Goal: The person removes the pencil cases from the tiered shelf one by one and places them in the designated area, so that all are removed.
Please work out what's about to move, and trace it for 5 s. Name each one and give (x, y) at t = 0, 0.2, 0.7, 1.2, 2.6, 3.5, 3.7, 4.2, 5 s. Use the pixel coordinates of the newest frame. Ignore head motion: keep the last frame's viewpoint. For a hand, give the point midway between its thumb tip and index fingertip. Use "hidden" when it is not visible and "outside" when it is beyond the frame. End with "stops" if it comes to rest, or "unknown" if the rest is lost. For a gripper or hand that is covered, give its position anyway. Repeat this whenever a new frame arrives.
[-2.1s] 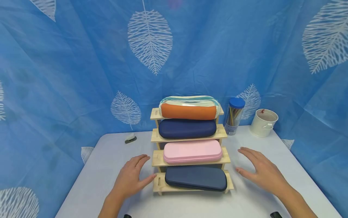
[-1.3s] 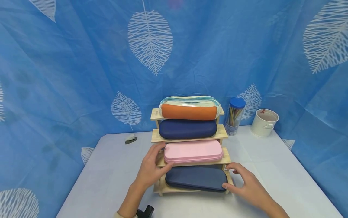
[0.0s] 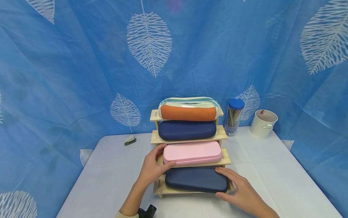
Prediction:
slate-blue hard pencil case: (196, 180) (197, 180) (197, 180) (197, 180) (227, 181) (250, 181) (253, 182) (261, 183) (276, 174)
left hand: (173, 154) (173, 154) (166, 158) (163, 160) stops
right hand: (216, 182) (217, 182) (217, 182) (218, 182) (251, 182) (276, 182) (280, 183) (289, 185) (308, 178)

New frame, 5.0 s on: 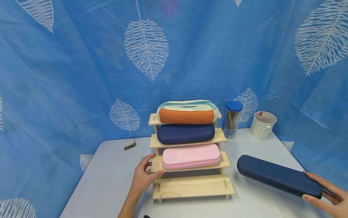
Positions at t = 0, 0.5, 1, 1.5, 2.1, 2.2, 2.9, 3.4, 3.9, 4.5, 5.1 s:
slate-blue hard pencil case: (276, 176) (288, 171) (292, 168) (288, 169) (284, 171) stops
right hand: (308, 179) (320, 178) (323, 181) (317, 181) (309, 184) (309, 185) (309, 184) (312, 182) (302, 176) (279, 169) (257, 166)

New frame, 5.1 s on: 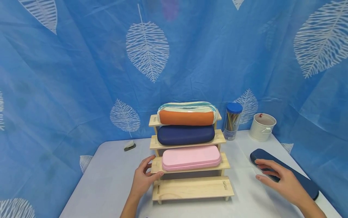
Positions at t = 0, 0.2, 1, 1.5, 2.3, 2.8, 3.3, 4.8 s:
pink hard pencil case: (191, 157) (191, 157) (191, 157) (191, 157) (191, 157) (191, 158) (191, 159) (197, 162)
right hand: (257, 167) (250, 166) (232, 161) (227, 160) (219, 157) (216, 158) (215, 159) (221, 166)

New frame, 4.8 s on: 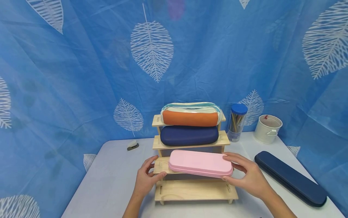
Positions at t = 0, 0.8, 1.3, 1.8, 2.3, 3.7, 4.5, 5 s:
pink hard pencil case: (201, 163) (210, 164) (219, 164) (228, 163) (236, 163) (262, 162) (271, 163) (269, 169)
right hand: (225, 168) (236, 169) (246, 170) (256, 171) (264, 171) (294, 174) (305, 176) (302, 180)

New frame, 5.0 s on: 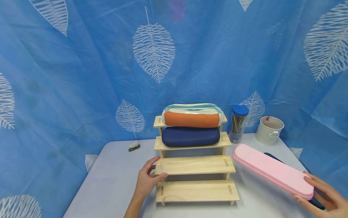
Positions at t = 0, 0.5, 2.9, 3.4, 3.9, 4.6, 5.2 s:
pink hard pencil case: (271, 171) (272, 174) hidden hidden (286, 193) stops

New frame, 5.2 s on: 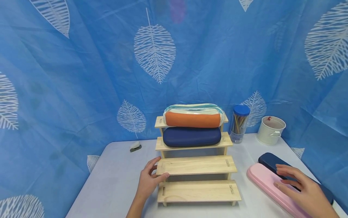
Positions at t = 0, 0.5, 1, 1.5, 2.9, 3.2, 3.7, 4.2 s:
right hand: (277, 175) (262, 172) (252, 170) (246, 167) (233, 164) (230, 164) stops

